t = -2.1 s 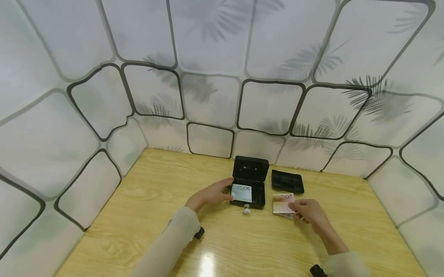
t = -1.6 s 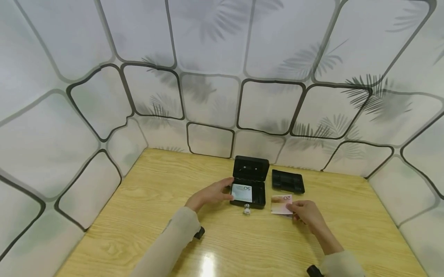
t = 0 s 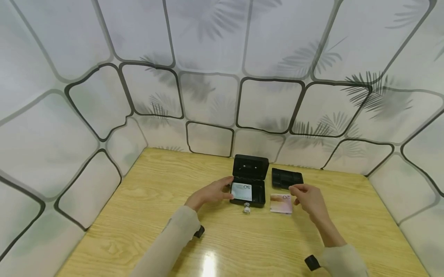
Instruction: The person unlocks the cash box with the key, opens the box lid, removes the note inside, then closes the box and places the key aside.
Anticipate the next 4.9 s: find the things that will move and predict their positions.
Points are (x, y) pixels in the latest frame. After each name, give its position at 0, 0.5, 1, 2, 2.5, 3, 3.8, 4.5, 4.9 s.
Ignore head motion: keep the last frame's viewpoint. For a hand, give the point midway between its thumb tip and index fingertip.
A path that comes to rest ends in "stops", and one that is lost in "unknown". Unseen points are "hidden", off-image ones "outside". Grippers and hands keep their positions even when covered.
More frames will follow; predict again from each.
folded green 50 banknote: (241, 192) (241, 192) (241, 192) (242, 190) (242, 189) (247, 185) (276, 179) (312, 189) (316, 199)
right hand: (290, 188) (269, 185) (254, 190) (248, 193) (248, 193) (253, 187) (282, 183) (319, 192) (322, 200)

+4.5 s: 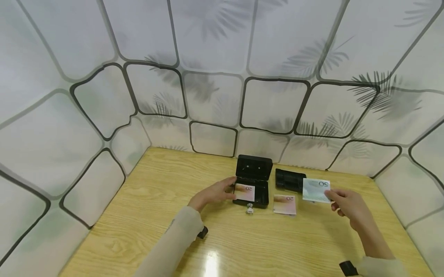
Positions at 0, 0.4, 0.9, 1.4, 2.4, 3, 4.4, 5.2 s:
folded green 50 banknote: (316, 191) (320, 201) (315, 208) (313, 210) stops
right hand: (324, 193) (327, 202) (322, 209) (320, 212) (324, 203) (304, 193) (253, 190) (252, 190)

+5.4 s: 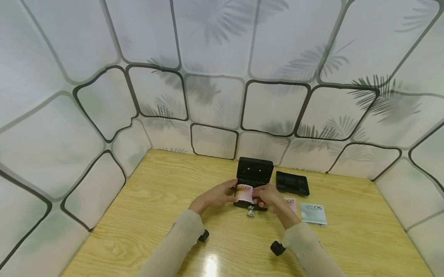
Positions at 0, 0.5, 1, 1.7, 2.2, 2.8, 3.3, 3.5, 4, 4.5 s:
folded pink-orange 20 banknote: (245, 193) (245, 191) (246, 191) (249, 190) (253, 186) (266, 183) (289, 186) (300, 187) (324, 190) (347, 202)
right hand: (251, 192) (249, 196) (252, 195) (255, 194) (259, 192) (271, 188) (295, 192) (306, 194) (331, 198) (352, 207)

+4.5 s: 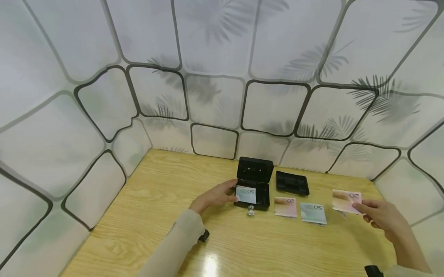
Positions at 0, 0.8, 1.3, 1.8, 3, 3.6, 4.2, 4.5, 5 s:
folded pink-orange 20 banknote: (347, 202) (344, 217) stops
right hand: (352, 206) (351, 217) (348, 222) (352, 210) (280, 188) (259, 191) (254, 198) (254, 193) (254, 193)

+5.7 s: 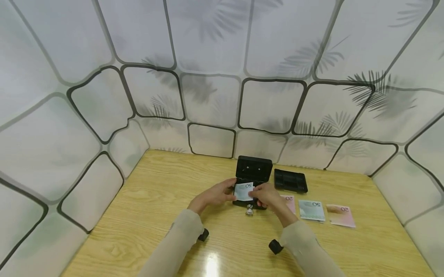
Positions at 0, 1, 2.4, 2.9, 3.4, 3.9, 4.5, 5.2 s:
folded green 50 banknote: (243, 192) (244, 190) (247, 188) (262, 179) (287, 194) (295, 213) (285, 229) (286, 230)
right hand: (249, 195) (250, 195) (255, 192) (268, 184) (294, 200) (302, 220) (292, 235) (294, 238)

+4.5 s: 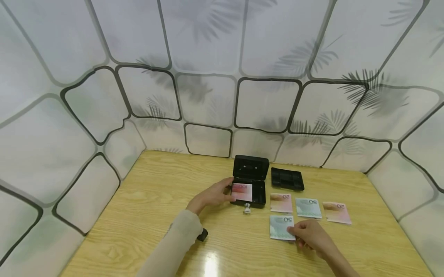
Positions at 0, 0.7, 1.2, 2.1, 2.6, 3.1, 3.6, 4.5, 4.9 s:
folded red-pink 100 banknote: (242, 192) (242, 192) (242, 192) (242, 192) (242, 192) (242, 192) (242, 191) (243, 188) (246, 184)
right hand: (289, 233) (291, 236) (293, 234) (272, 191) (256, 192) (251, 194) (249, 191) (249, 192) (252, 187)

